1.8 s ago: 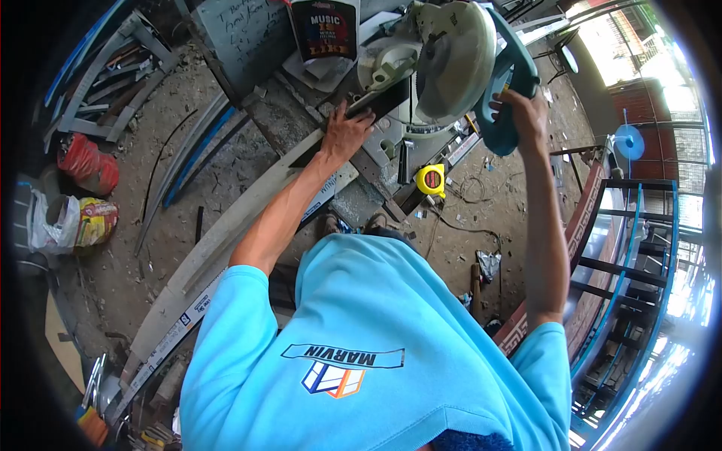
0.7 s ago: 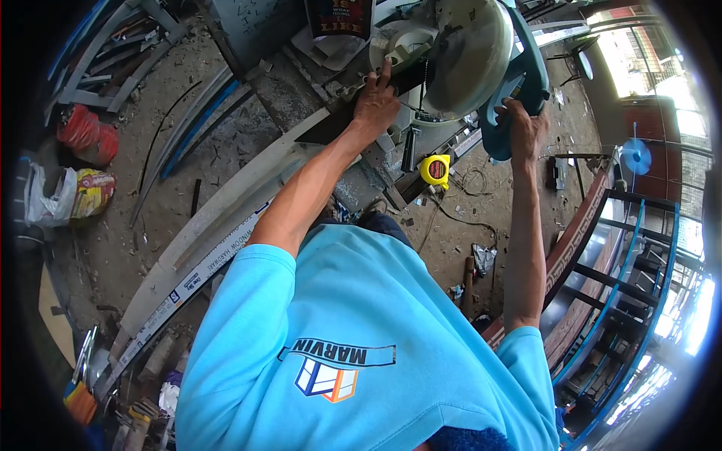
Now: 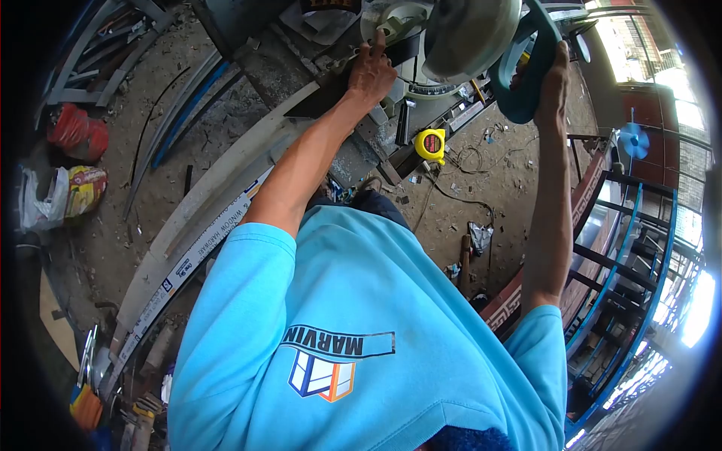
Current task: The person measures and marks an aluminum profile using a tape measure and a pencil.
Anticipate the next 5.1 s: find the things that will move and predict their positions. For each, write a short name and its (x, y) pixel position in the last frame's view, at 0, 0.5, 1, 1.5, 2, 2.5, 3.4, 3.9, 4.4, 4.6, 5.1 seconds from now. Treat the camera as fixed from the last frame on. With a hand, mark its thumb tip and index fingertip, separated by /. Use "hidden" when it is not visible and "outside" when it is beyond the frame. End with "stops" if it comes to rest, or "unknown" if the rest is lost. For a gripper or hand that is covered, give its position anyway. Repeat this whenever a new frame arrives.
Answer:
short black aluminum profile: (352, 79) (352, 80) (351, 80) (351, 81) (351, 81) (351, 82) (353, 80) (352, 79) (350, 79) (354, 78) (420, 107)
miter saw head with teal handle: (496, 36) (489, 42) (487, 42) (485, 44) (481, 46) (471, 50) (488, 46) (483, 47) (468, 55) (493, 29) outside
left hand: (385, 73)/(381, 63) (386, 72)/(385, 67) (388, 73)/(384, 65) (387, 75)/(383, 68) (385, 73)/(383, 70) (387, 76)/(383, 73) (387, 74)/(383, 67) (387, 75)/(383, 70) (387, 75)/(382, 70) (385, 80)/(384, 66) (433, 123)/(453, 94)
right hand: (558, 45)/(527, 54) (549, 59)/(520, 64) (547, 61)/(521, 65) (546, 63)/(515, 70) (541, 67)/(511, 73) (531, 78)/(503, 79) (551, 57)/(518, 67) (547, 63)/(515, 71) (526, 82)/(498, 81) (569, 37)/(539, 42) (466, 129)/(482, 121)

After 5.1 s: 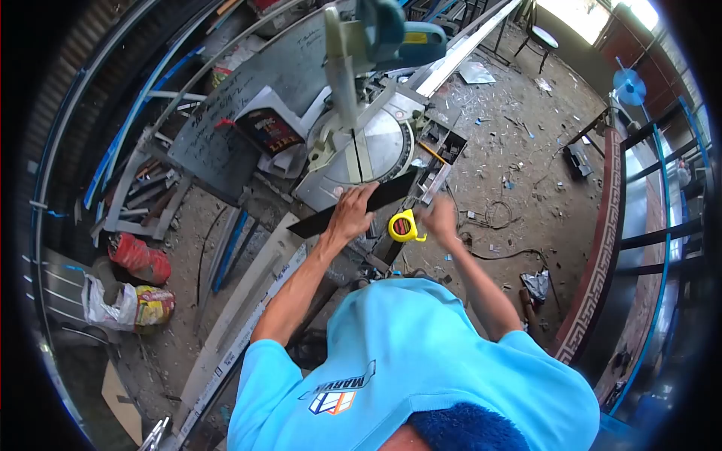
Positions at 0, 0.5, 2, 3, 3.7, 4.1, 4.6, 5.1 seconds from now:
short black aluminum profile: (353, 205) (380, 146) (277, 267) (265, 270) (229, 278) stops
yellow tape measure: (403, 227) (420, 238) (400, 275) (396, 291) (411, 303) (412, 296) stops
left hand: (373, 212)/(374, 181) (440, 162)/(391, 125) (213, 278)/(236, 249) (215, 275)/(238, 251) (150, 278)/(169, 268) (140, 268)/(162, 255) stops
right hand: (418, 200)/(432, 185) (419, 240)/(414, 213) (369, 265)/(375, 276) (365, 279)/(370, 290) (370, 295)/(379, 306) (372, 289)/(376, 298) (371, 293)/(376, 301) (368, 293)/(372, 305)

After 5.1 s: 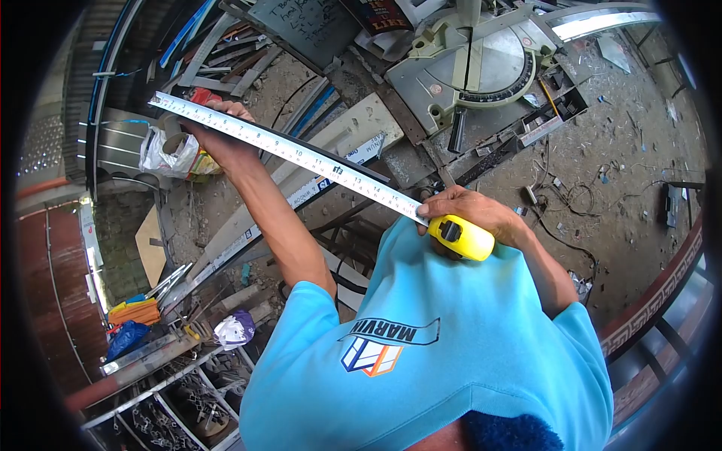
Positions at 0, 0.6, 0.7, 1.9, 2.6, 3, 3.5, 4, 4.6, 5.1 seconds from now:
short black aluminum profile: (276, 135) (276, 145) (277, 144) (300, 107) (411, 82) (403, 83) (414, 84) (418, 80) stops
miter saw head with teal handle: outside outside outside outside outside outside outside (460, 14) (486, 35) (484, 36)
yellow tape measure: (460, 237) (463, 236) (464, 237) (510, 155) (499, 151) stops
left hand: (178, 118)/(204, 107) (179, 115)/(213, 106) (180, 115)/(212, 105) (270, 76)/(266, 73) (440, 90)/(439, 69) (417, 104)/(419, 90) (438, 75)/(441, 77) stops
right hand: (421, 211)/(420, 226) (426, 213)/(424, 222) (428, 207)/(426, 218) (522, 125)/(532, 127) (538, 126)/(557, 121) unknown

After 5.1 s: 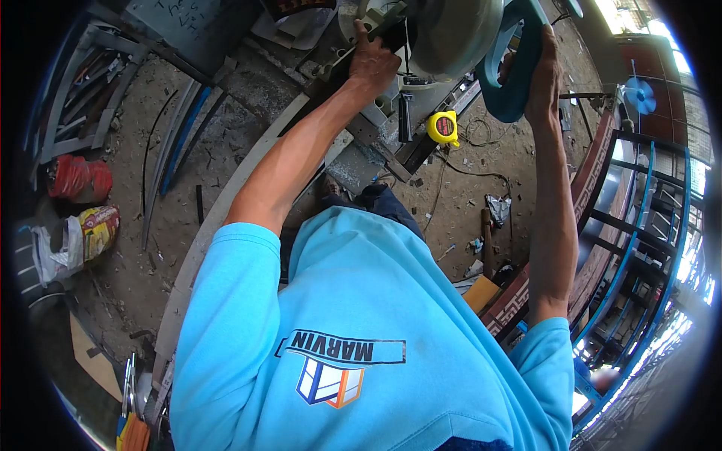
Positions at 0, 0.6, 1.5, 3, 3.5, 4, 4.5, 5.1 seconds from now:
short black aluminum profile: (354, 65) (355, 64) (354, 67) (353, 66) (350, 72) (354, 67) (354, 69) (483, 172)
miter saw head with teal handle: (478, 32) (463, 42) (482, 33) (472, 37) (475, 28) (472, 34) outside outside
left hand: (383, 62)/(383, 65) (386, 61)/(384, 62) (382, 59)/(383, 61) (387, 63)/(384, 65) (388, 61)/(386, 60) (386, 63)/(385, 65) (375, 71)/(380, 57) (462, 177)/(495, 164)
right hand: (545, 32)/(516, 45) (519, 55)/(499, 62) (561, 31)/(518, 44) (533, 44)/(509, 54) (546, 25)/(523, 37) (536, 36)/(511, 49) outside (544, 183)/(540, 171)

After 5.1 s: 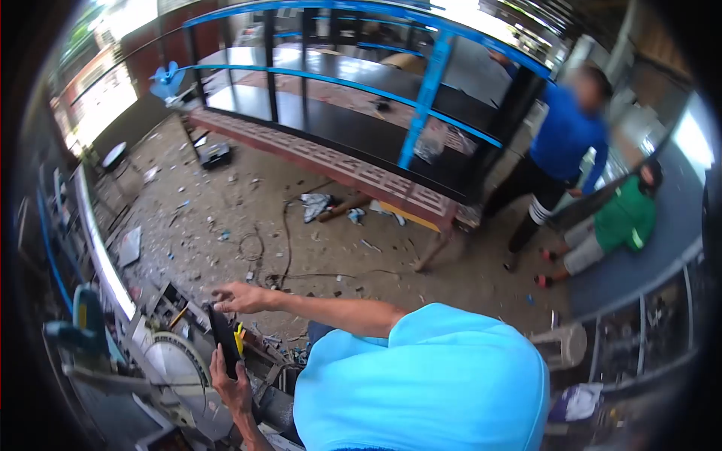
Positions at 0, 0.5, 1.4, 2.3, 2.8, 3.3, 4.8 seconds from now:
short black aluminum profile: (230, 353) (319, 300) (230, 390) (254, 399) (263, 407) (162, 324) (144, 313)
yellow tape measure: (239, 338) (239, 338) (240, 356) (275, 375) (301, 384) (335, 306) (320, 305)
left hand: (240, 368)/(220, 347) (329, 318)/(318, 283) (231, 380)/(221, 379) (266, 400)/(252, 398) (270, 398)/(267, 386) (131, 320)/(140, 300) (83, 311)/(104, 290)
right hand: (211, 304)/(210, 295) (342, 222)/(343, 221) (245, 367)/(214, 368) (241, 367)/(223, 345) (266, 389)/(245, 352) (309, 302)/(309, 312) (285, 312)/(301, 325)

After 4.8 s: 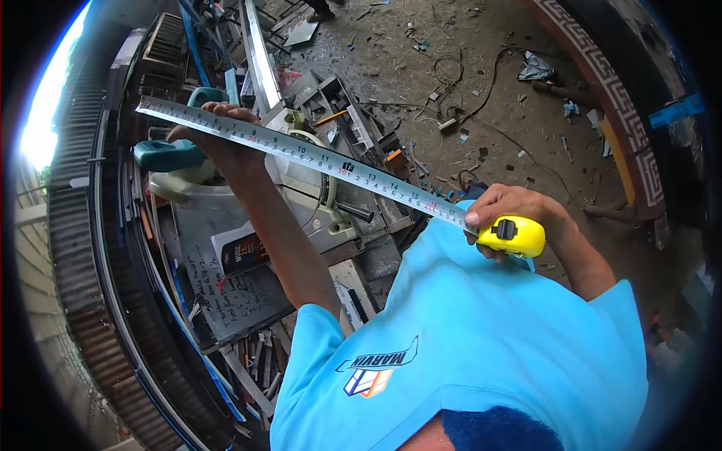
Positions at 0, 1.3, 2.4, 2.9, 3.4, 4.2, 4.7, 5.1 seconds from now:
short black aluminum profile: (265, 138) (342, 334) (484, 356) (516, 302) (500, 345) (502, 339) stops
yellow tape measure: (511, 236) (363, 190) (364, 179) stops
long black aluminum profile with printed film: (402, 407) (402, 407) (402, 407) (402, 407) (400, 413) (394, 420) (382, 415) (384, 406)
left hand: (169, 143)/(208, 111) (301, 376)/(314, 353) (473, 385)/(486, 385) (513, 321)/(517, 329) (447, 388)/(449, 397) (388, 384)/(368, 395) (371, 403)/(375, 411) (367, 397)/(372, 404)
right hand: (467, 220)/(473, 241) (347, 184)/(335, 162) (490, 338)/(472, 349) (384, 345)/(364, 355) (366, 309)/(336, 318) (337, 335)/(328, 324) (291, 289)/(311, 281) (359, 323)/(346, 324)

